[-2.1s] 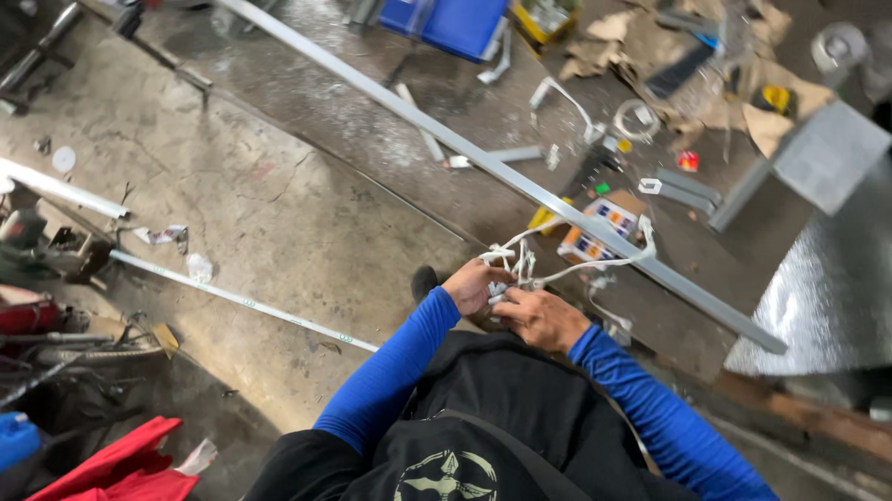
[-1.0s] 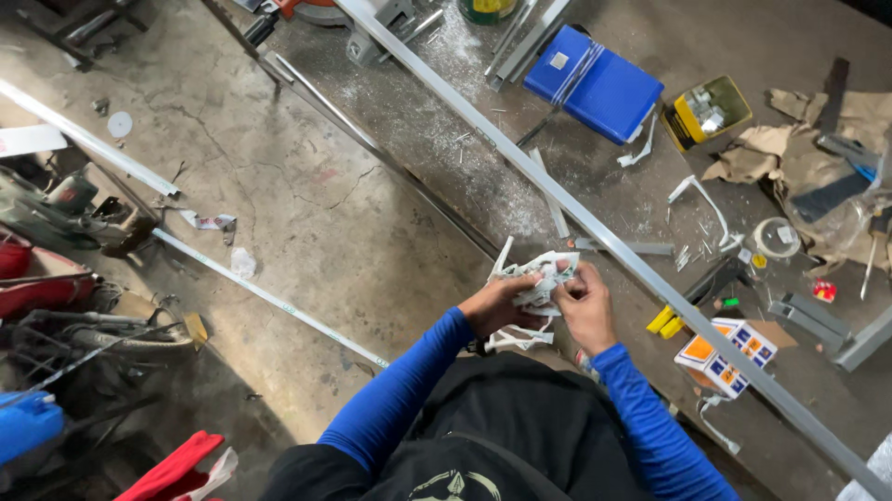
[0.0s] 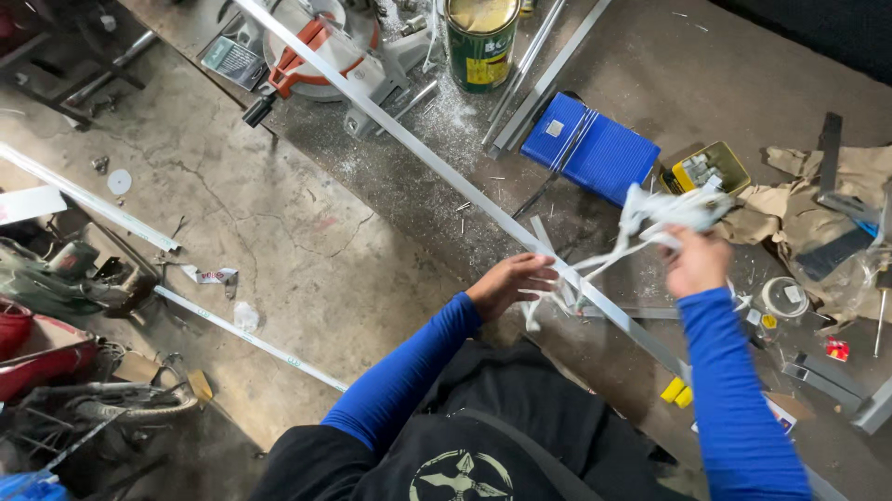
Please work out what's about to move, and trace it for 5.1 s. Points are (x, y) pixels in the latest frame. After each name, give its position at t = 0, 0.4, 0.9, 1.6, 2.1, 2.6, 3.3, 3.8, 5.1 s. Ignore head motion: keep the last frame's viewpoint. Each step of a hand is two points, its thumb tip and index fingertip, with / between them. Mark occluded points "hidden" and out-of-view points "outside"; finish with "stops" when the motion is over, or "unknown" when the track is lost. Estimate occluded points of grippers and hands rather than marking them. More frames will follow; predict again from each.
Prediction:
long aluminium bar: (453, 178) (453, 178) (438, 167) (443, 165) (437, 161) (418, 96) (418, 96) (418, 96) outside
tangled bundle of white film strips: (666, 216) (835, 80) (718, 135) (718, 135) (718, 135) (718, 135) hidden hidden hidden
left hand: (541, 263)/(554, 265) (489, 221)/(490, 231) (505, 214)/(493, 226) (531, 235)/(537, 231) (548, 248)/(546, 259) (392, 258)/(385, 246) (169, 152)/(158, 143) (47, 88)/(34, 81) outside
right hand: (678, 231)/(681, 219) (815, 120)/(815, 126) (556, 279)/(564, 265) (584, 284)/(599, 277) (592, 303)/(610, 293) (440, 255)/(445, 242) (218, 129)/(219, 122) (68, 31)/(68, 23) outside

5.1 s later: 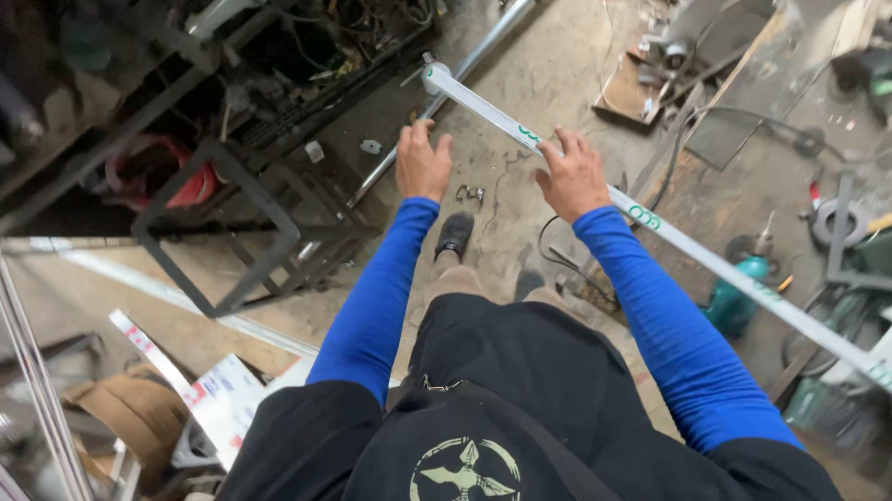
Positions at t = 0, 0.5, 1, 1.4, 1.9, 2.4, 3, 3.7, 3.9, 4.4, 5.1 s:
long aluminium bar: (697, 250) (651, 215) (636, 213) (635, 217) (639, 223) (629, 216) stops
left hand: (450, 139)/(433, 124) (438, 90)/(424, 82) (433, 99)/(421, 91) (429, 94)/(425, 96) (427, 97)/(422, 99) (415, 111)/(409, 101) (429, 101)/(424, 97) (429, 114)/(428, 97) (429, 114)/(428, 99) (429, 113)/(427, 101) (431, 117)/(427, 90)
right hand: (536, 179)/(539, 149) (526, 164)/(533, 137) (522, 169)/(527, 145) stops

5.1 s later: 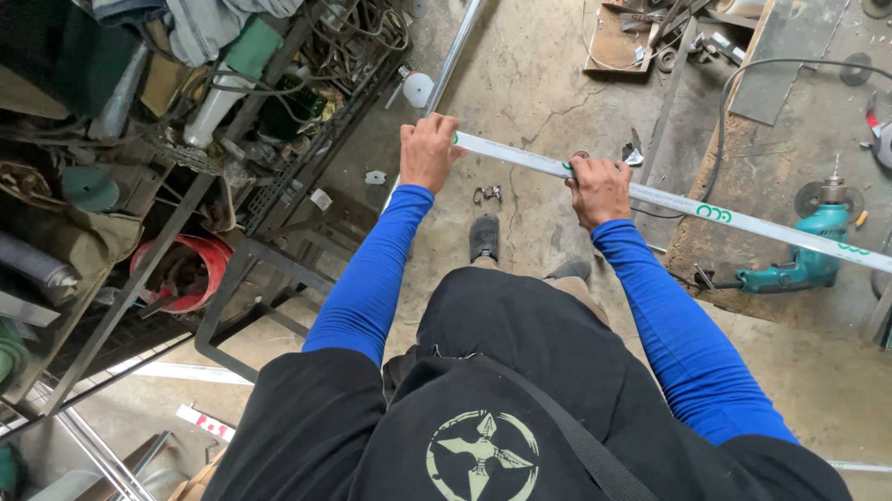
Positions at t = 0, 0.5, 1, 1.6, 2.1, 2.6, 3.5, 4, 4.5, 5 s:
long aluminium bar: (697, 209) (700, 215) (702, 223) (740, 243) (702, 243) (697, 256) (725, 258) (731, 270) (741, 280) (763, 275)
white protective film strip with green logos: hidden hidden hidden hidden (539, 175) (544, 197) (638, 244) (731, 305) (652, 247) (685, 258)
left hand: (464, 150)/(454, 126) (462, 152)/(458, 136) (472, 152)/(460, 134) (451, 140)/(448, 140) (530, 188)/(528, 184) (540, 204)/(534, 181) (548, 221)/(560, 195) (528, 185)/(531, 183) (603, 236)/(625, 210) (614, 220)/(616, 217)
right hand: (568, 182)/(572, 166) (569, 183)/(573, 170) (573, 186)/(578, 172) (558, 194)/(561, 181) (564, 193)/(568, 180) (536, 195)/(536, 186) (649, 245)/(639, 241) (797, 336)/(787, 332) (647, 243)/(658, 239) (655, 242)/(657, 238)

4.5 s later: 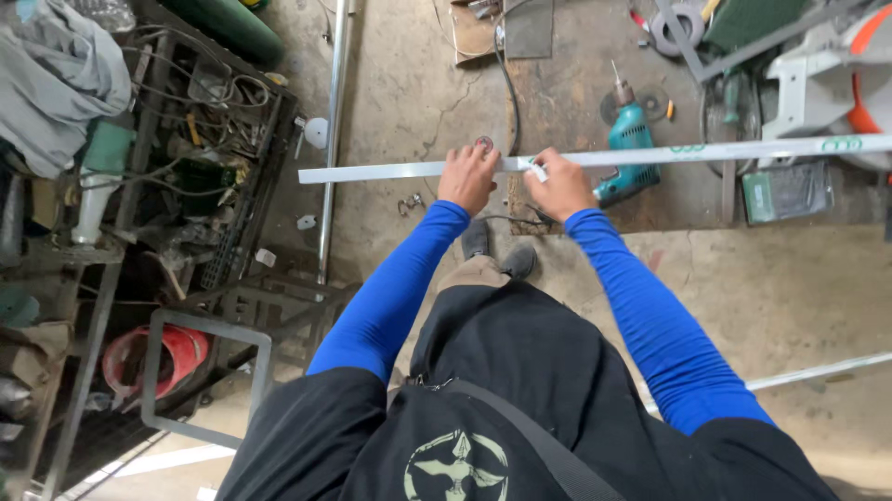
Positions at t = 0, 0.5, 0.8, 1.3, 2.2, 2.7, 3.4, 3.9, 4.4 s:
long aluminium bar: (627, 157) (646, 141) (631, 140) (641, 153) (696, 125) (717, 129) (707, 134) (698, 155) (751, 147)
white protective film strip with green logos: (537, 170) (573, 164) (665, 161) (544, 159) (638, 132) (608, 145) (607, 160) (734, 175) (639, 151)
left hand: (491, 183)/(493, 151) (496, 164)/(496, 160) (470, 158)/(469, 155) (504, 180)/(505, 156) (535, 149)/(536, 127) (566, 137)/(566, 136) (553, 158)/(547, 151) (546, 178)/(548, 153) (626, 161)/(625, 154)
right hand: (529, 169)/(538, 160) (539, 163)/(539, 159) (659, 171)/(663, 158) (554, 176)/(543, 144) (638, 124)/(649, 113) (617, 153)/(613, 137) (621, 148)/(623, 143) (762, 161)/(759, 151) (639, 162)/(640, 147)

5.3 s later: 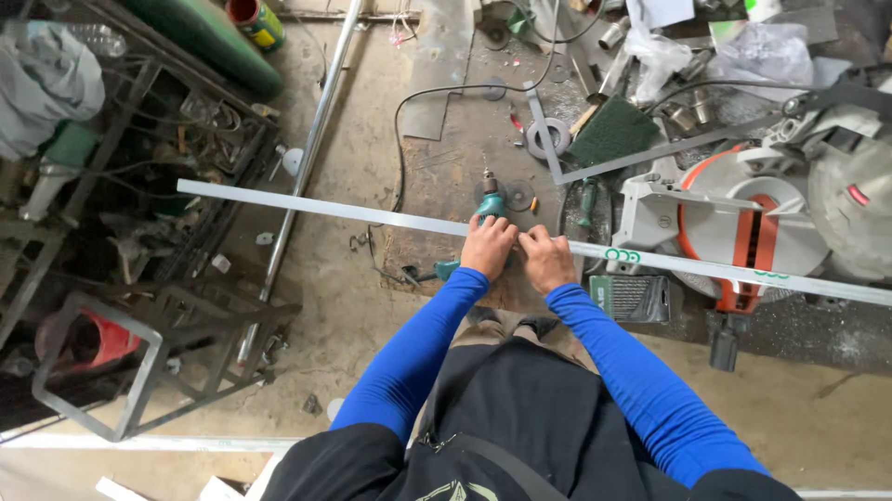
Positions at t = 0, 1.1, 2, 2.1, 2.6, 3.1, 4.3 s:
long aluminium bar: (599, 252) (580, 254) (652, 257) (660, 257) (694, 269) (746, 270) (782, 245)
white protective film strip with green logos: (527, 242) (686, 294) (744, 287) (813, 308) (774, 296) (766, 278) (846, 267)
left hand: (510, 239)/(511, 235) (501, 241)/(504, 233) (584, 244)/(589, 234) (579, 244)/(584, 234) (683, 277)/(690, 253) (719, 268)/(722, 262) (802, 283)/(809, 251)
right hand: (519, 249)/(521, 241) (724, 284)/(729, 281) (755, 279)/(766, 275) (818, 292)/(825, 291) (805, 270)/(796, 262) (779, 286)/(778, 280) (834, 278)/(855, 259)

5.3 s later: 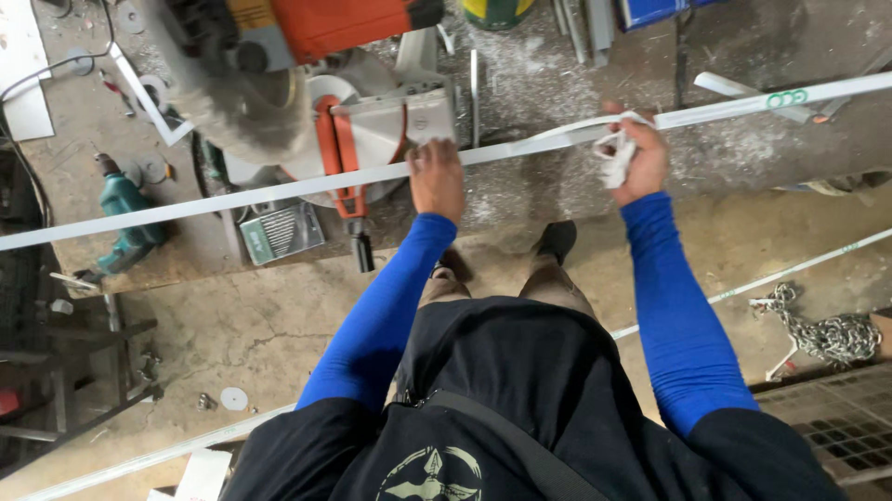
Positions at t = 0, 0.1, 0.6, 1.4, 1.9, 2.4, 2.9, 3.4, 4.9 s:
long aluminium bar: (446, 160) (459, 166) (506, 162) (514, 175) (528, 168) (556, 162) (609, 153) (602, 158) (672, 147)
white protective film strip with green logos: (616, 150) (600, 153) (763, 105) (726, 126) (673, 137) (753, 125) (783, 120) (755, 136) (817, 137)
left hand: (448, 166)/(445, 150) (465, 166)/(462, 154) (474, 167)/(469, 153) (536, 171)/(539, 162) (600, 163)/(606, 138) (562, 177)/(573, 153) (651, 162)/(653, 143) (657, 165)/(663, 142) (793, 156)/(787, 135)
right hand: (632, 123)/(627, 116) (617, 121)/(604, 119) (758, 86)/(781, 78) (727, 131)/(723, 123) (676, 119)/(685, 102) (765, 136)/(758, 118) (797, 93)/(775, 100) (769, 139)/(770, 127) (817, 139)/(809, 127)

